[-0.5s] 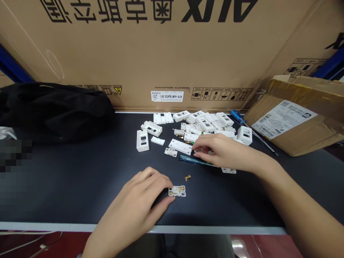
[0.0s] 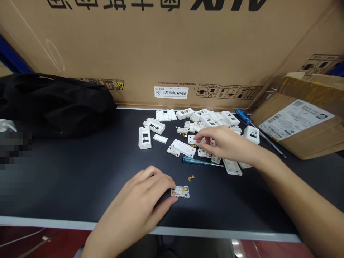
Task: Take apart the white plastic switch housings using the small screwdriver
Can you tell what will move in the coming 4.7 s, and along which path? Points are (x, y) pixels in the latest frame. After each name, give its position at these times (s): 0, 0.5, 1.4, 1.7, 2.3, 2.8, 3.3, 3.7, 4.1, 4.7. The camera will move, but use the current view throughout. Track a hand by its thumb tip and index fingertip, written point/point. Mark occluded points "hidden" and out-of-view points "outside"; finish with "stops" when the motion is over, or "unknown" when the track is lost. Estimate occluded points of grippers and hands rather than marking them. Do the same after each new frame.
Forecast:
tiny brass contact piece: hidden hidden hidden hidden (201, 177) (198, 200) (195, 231) (182, 190) (179, 191) (176, 193)
left hand: (173, 197)/(176, 192) (174, 198)/(176, 193) (174, 198)/(176, 192) (173, 198)/(176, 192) (173, 198)/(176, 191) (173, 197)/(176, 190) (172, 198)/(174, 192) (175, 201)/(176, 192) (171, 194)/(173, 196) (168, 193)/(173, 196)
right hand: (200, 144)/(197, 146) (197, 145)/(191, 148) (204, 142)/(198, 142) (208, 144)/(201, 143) (212, 179)/(202, 177) (207, 205)/(197, 194) (218, 240)/(199, 236) (193, 190)/(182, 196) (183, 195)/(177, 200) (186, 196)/(178, 193)

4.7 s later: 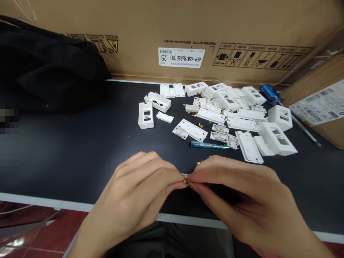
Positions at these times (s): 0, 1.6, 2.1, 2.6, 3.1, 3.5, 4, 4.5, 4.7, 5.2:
small white switch plate with brass contacts: (185, 178) (188, 181) (189, 182) (189, 181) (188, 184) (189, 185) (190, 186) (190, 185) (192, 185) (197, 188)
left hand: (174, 180)/(182, 185) (185, 186)/(183, 185) (184, 187)/(182, 188) (186, 187)/(184, 186) (189, 191)/(187, 185) (188, 192)/(186, 185) (188, 193)/(187, 186) stops
right hand: (198, 186)/(189, 184) (198, 188)/(202, 199) (199, 186)/(198, 199) (200, 184)/(205, 197) (197, 181)/(199, 188) (199, 181)/(196, 187) (207, 190)/(200, 197) (208, 190)/(192, 191) (208, 190)/(196, 193) (211, 192)/(195, 193)

